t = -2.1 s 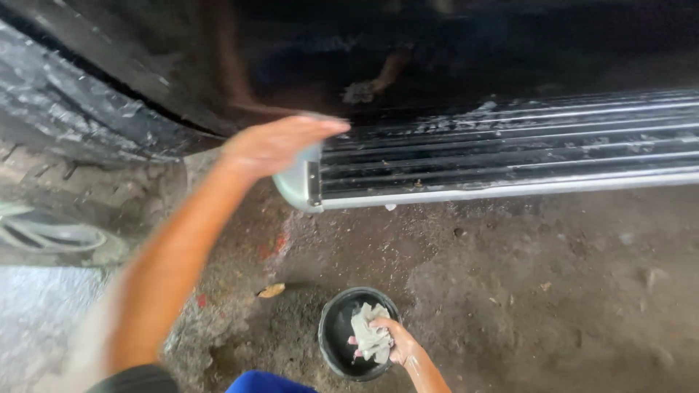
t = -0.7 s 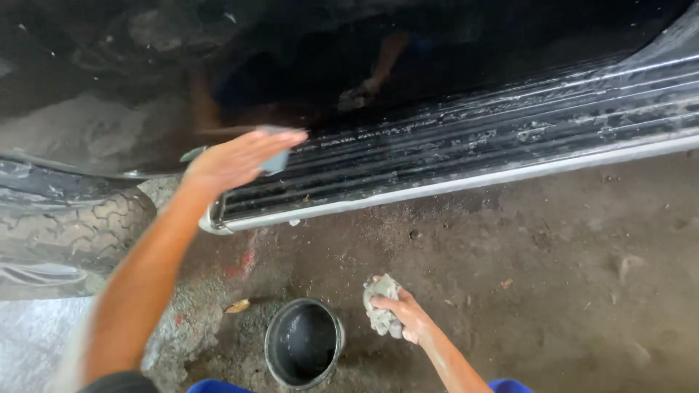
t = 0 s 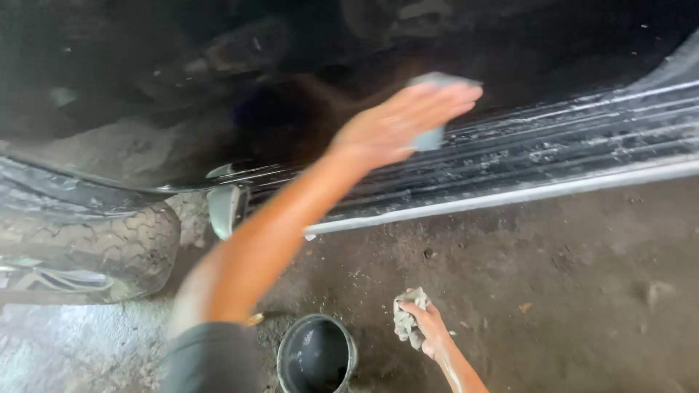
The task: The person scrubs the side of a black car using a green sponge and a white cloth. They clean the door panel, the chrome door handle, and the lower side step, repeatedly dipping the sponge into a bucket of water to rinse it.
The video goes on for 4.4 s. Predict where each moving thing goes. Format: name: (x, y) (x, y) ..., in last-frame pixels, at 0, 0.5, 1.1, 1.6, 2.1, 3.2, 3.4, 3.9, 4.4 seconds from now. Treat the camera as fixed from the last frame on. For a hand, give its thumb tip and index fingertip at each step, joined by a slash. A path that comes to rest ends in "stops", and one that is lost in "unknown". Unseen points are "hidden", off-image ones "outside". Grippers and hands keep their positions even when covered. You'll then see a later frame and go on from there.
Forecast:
flat grey-green scrubbing pad: (436, 109) (429, 101) (539, 26) (556, 19) (481, 111) (352, 147) (306, 169) (367, 138) (387, 126)
crumpled off-white cloth: (411, 317) (416, 318) (427, 317) (473, 257) (568, 240) (507, 148) (464, 271) (427, 293) (426, 288)
left hand: (395, 133)/(449, 105) (394, 134)/(455, 95) (474, 74)/(553, 8) (492, 51)/(568, 9) (435, 144)/(495, 109) (320, 152)/(354, 140) (303, 161)/(334, 147) (368, 138)/(417, 126) (385, 142)/(444, 114)
right hand: (403, 305)/(406, 293) (409, 306)/(412, 295) (425, 298)/(427, 291) (468, 259)/(468, 243) (558, 239)/(567, 228) (491, 148)/(500, 144) (458, 281)/(463, 254) (423, 307)/(425, 283) (421, 297)/(427, 271)

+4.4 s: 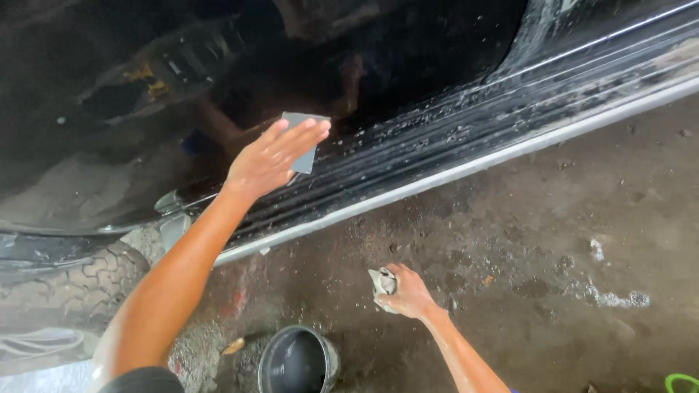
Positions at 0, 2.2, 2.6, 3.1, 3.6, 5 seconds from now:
flat grey-green scrubbing pad: (301, 140) (130, 210) (157, 169) (176, 170) (160, 135) hidden
crumpled off-white cloth: (384, 287) (394, 278) (381, 286) (360, 286) (319, 336) (328, 323)
left hand: (307, 154)/(349, 120) (141, 212)/(155, 193) (167, 179)/(185, 153) (171, 179)/(191, 157) (163, 142)/(151, 126) outside/(3, 25)
right hand: (380, 297)/(384, 271) (383, 290)/(393, 264) (371, 297)/(380, 273) (355, 300)/(364, 271) (321, 347)/(320, 322) (316, 329)/(330, 301)

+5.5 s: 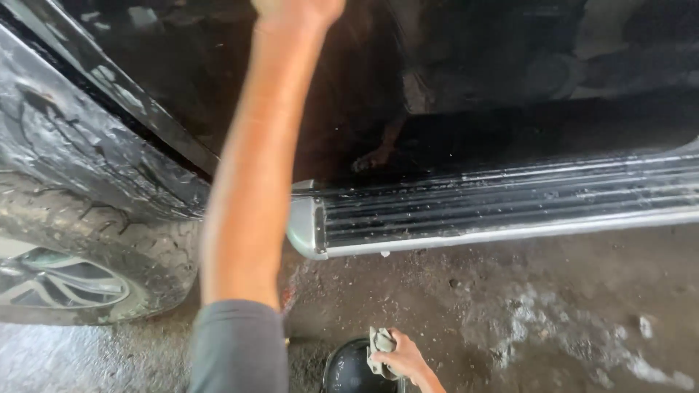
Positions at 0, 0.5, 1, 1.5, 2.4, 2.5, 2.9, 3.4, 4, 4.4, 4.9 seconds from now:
flat grey-green scrubbing pad: hidden hidden hidden hidden (195, 190) hidden hidden hidden outside outside hidden
crumpled off-white cloth: (383, 353) (367, 372) (371, 351) (378, 345) (382, 341) (380, 337) (371, 328) (373, 311) outside hidden hidden
right hand: (374, 358)/(384, 334) (366, 388)/(364, 360) (368, 362)/(368, 335) (372, 357)/(378, 327) (374, 350)/(377, 322) (372, 347)/(374, 320) (368, 339)/(373, 311) (370, 321)/(380, 288) outside unknown

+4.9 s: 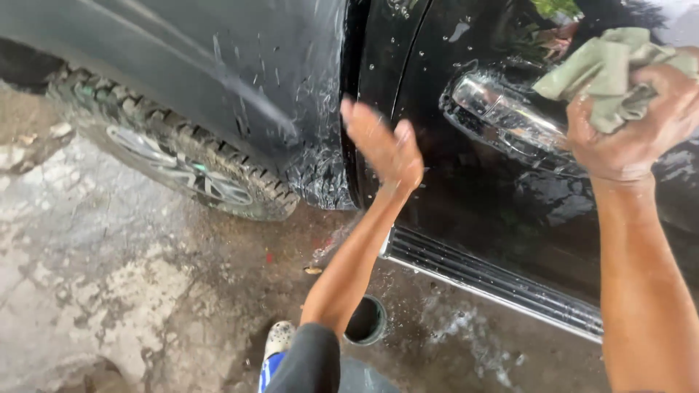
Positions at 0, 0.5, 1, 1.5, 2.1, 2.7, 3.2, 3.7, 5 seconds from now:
flat grey-green scrubbing pad: hidden hidden hidden hidden (416, 3) outside outside hidden outside
crumpled off-white cloth: (612, 76) (598, 76) (591, 84) (629, 68) (664, 72) outside outside (387, 72) outside
left hand: (406, 126)/(357, 107) (393, 142)/(358, 135) (365, 181)/(357, 188) (354, 210)/(357, 205) (462, 30)/outside outside outside (363, 46)/(410, 67) outside
right hand: (589, 89)/(636, 78) (593, 103)/(624, 77) (582, 93)/(622, 70) (605, 103)/(634, 70) (630, 91)/outside outside outside (384, 102)/(427, 53) outside

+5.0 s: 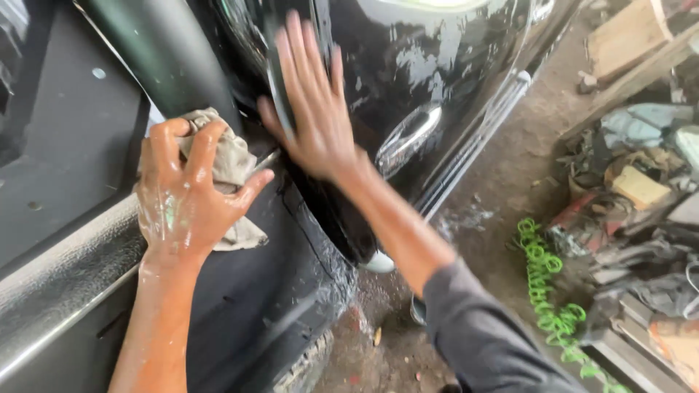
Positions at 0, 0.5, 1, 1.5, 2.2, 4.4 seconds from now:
flat grey-green scrubbing pad: (286, 82) (311, 77) (320, 89) (353, 140) hidden hidden
crumpled off-white cloth: (224, 169) (228, 177) hidden hidden (199, 168) outside
left hand: (263, 176)/(218, 133) (259, 230)/(253, 153) unknown
right hand: (264, 109)/(288, 47) (285, 109)/(304, 50) (295, 118)/(306, 61) (330, 154)/(346, 101) outside outside

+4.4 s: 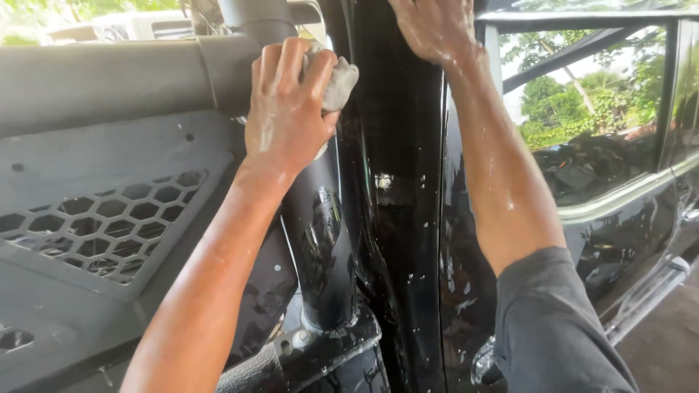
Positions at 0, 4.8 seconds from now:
crumpled off-white cloth: (330, 82) (417, 203)
left hand: (335, 110)/(335, 61) (419, 221)/(406, 215)
right hand: (396, 3)/(403, 0) (509, 352)/(498, 309)

